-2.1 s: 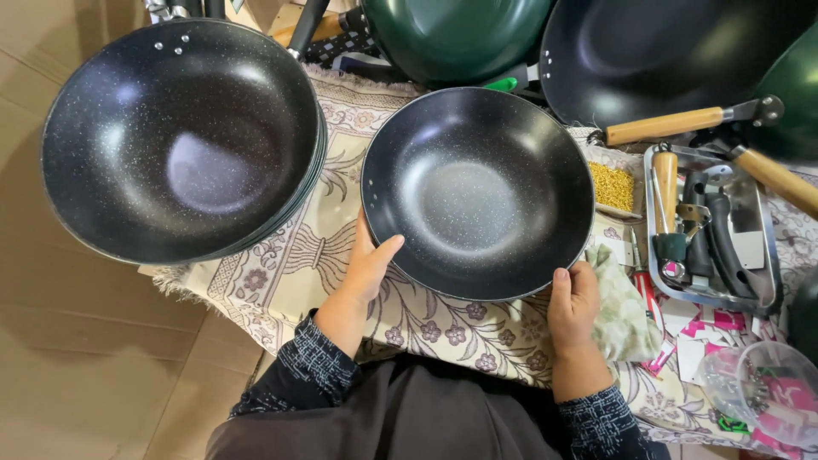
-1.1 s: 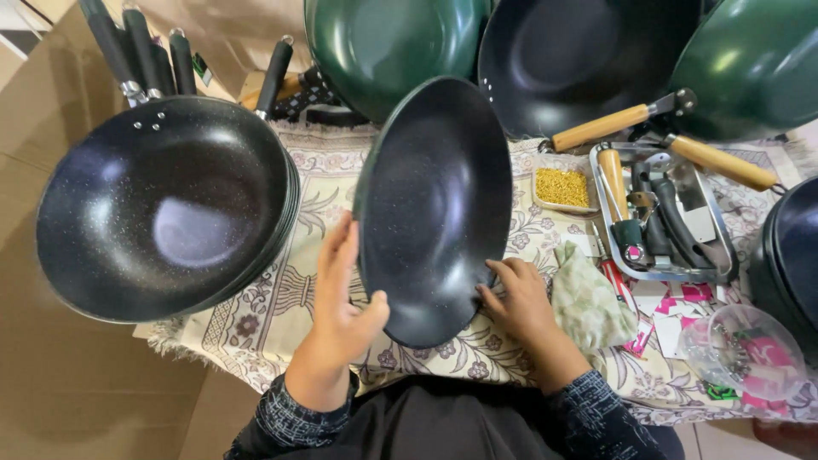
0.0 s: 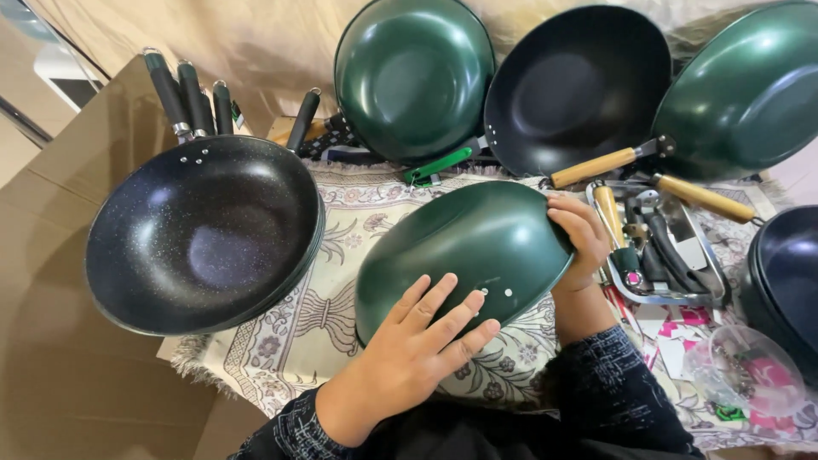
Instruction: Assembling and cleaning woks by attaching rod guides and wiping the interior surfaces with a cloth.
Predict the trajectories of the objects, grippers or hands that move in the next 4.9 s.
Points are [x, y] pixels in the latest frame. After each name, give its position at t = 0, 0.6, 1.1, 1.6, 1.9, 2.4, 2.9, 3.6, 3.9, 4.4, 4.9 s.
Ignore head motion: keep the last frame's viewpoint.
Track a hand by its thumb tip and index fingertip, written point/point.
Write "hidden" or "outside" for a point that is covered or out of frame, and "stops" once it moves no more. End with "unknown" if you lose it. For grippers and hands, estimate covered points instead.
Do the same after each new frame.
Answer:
green wok with black speckled interior: [463, 259] [438, 253] stops
left hand: [462, 344]/[494, 324] [464, 321]/[489, 314] [469, 322]/[497, 312] [462, 334]/[490, 321] stops
right hand: [552, 222]/[551, 212] [514, 266]/[523, 228] [523, 271]/[519, 230] [591, 244]/[595, 230] [602, 252]/[608, 242] [643, 247]/[642, 236] [657, 262]/[663, 252] [590, 249]/[605, 233] [591, 248]/[601, 236] [572, 250]/[576, 236] [682, 240]/[676, 229]

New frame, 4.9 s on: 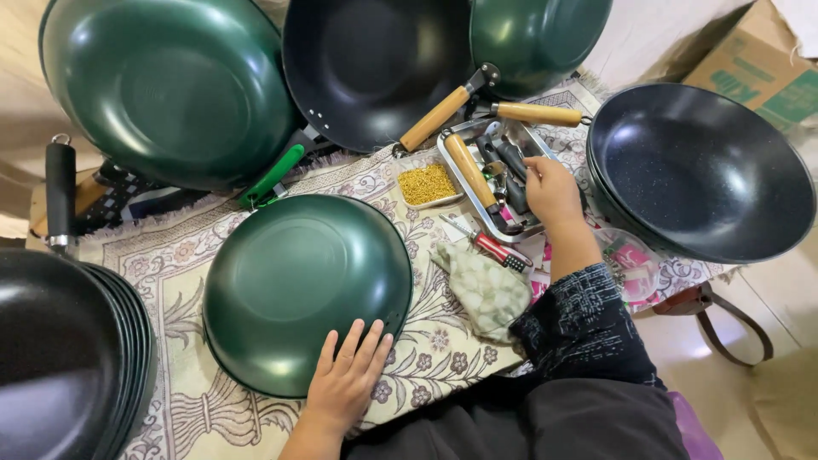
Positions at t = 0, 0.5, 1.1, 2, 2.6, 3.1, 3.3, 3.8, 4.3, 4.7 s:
green wok with black speckled interior: [308, 294] [308, 294] [308, 294] [308, 294] [308, 294] [295, 286] [293, 286] [284, 310] stops
wooden wok handle with metal bracket: [469, 170] [465, 163] [471, 155] [536, 263] [508, 357] [436, 433] [422, 454] outside stops
left hand: [364, 363]/[390, 336] [372, 363]/[391, 338] [373, 363]/[391, 338] [379, 358]/[389, 341] [353, 365]/[368, 349] [324, 365]/[346, 342] [323, 368]/[344, 345] [305, 393]/[321, 378] [300, 399]/[317, 377] [305, 399]/[323, 382]
right hand: [533, 173]/[525, 161] [474, 178]/[475, 167] [477, 168]/[484, 153] [572, 242]/[558, 231] [525, 349]/[528, 323] [460, 431]/[463, 385] [437, 454]/[443, 407] outside outside outside

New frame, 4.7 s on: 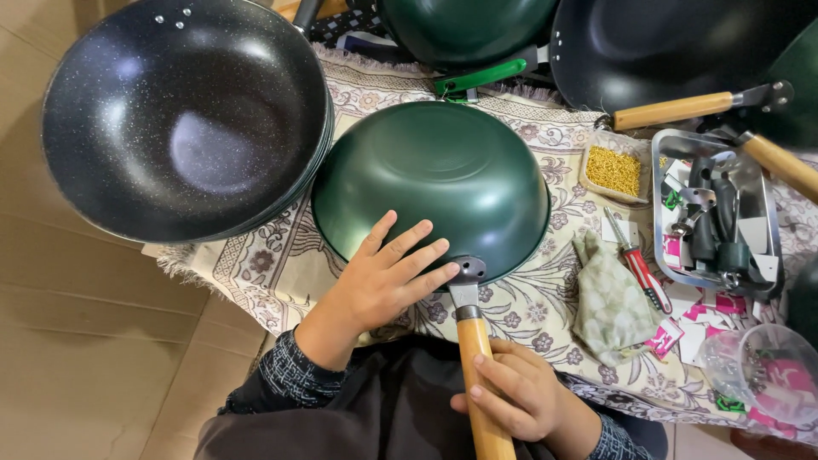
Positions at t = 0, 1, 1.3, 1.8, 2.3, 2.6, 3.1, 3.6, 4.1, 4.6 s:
clear round plastic tub of screws: [763, 371] [763, 371] [763, 371] [773, 364] [728, 337] [719, 336] stops
right hand: [454, 403]/[474, 391] [474, 382]/[475, 347] [588, 337]/[607, 323] [734, 371]/[735, 366] [757, 349]/[764, 337] [742, 337]/[742, 321] [717, 337]/[696, 309] [693, 324]/[693, 320] [694, 329]/[693, 327] [552, 323]/[555, 311]

